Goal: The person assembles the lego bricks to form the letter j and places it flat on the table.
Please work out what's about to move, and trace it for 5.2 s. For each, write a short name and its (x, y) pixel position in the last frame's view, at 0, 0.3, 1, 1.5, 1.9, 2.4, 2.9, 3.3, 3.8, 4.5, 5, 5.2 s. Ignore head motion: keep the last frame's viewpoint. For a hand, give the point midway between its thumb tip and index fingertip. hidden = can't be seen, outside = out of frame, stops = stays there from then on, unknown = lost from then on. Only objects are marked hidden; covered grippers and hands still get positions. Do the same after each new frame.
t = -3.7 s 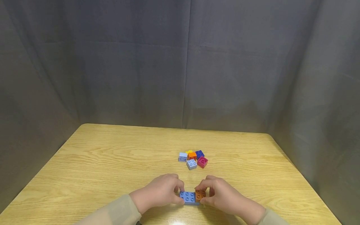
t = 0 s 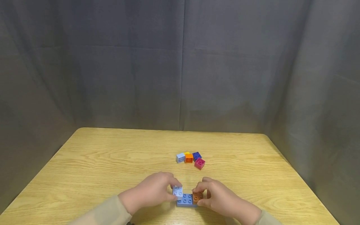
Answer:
right hand: (194, 194) (194, 194) (195, 193) (195, 194) (195, 194) (195, 193) (195, 194) (195, 194) (194, 194) (203, 163) (200, 161) (198, 162)

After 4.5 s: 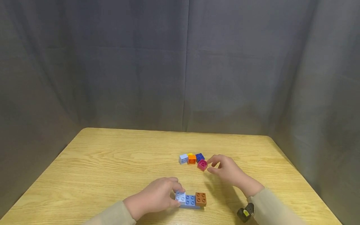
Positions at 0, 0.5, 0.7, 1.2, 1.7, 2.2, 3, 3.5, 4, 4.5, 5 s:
magenta square lego brick: (202, 165) (203, 165) (203, 164) (205, 166) (207, 168) (207, 180) (202, 196) stops
right hand: (206, 164) (203, 162) (201, 164) (205, 164) (207, 166) (203, 177) (198, 193) stops

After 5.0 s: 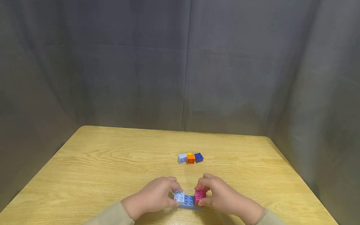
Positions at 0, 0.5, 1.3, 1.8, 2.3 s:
right hand: (196, 194) (197, 195) (200, 170) (201, 155) (196, 157)

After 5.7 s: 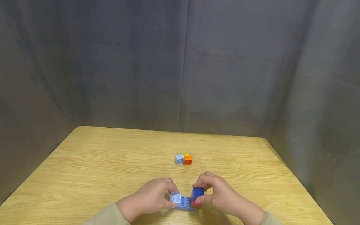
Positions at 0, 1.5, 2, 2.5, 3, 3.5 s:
orange square lego brick: (188, 160) (188, 160) (188, 160) (188, 160) (192, 159) (196, 160)
right hand: (194, 191) (194, 171) (188, 162) (184, 157) (188, 160) (195, 159)

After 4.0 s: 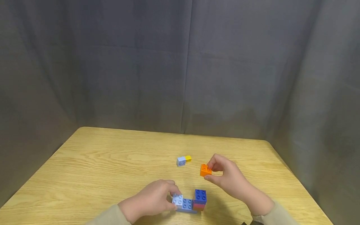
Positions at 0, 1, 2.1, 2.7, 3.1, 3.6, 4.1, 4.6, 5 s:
orange square lego brick: (206, 170) (204, 191) (202, 191) stops
right hand: (206, 170) (204, 189) (200, 188) (199, 188) (199, 189) (199, 189) (199, 189) (190, 163) (182, 157)

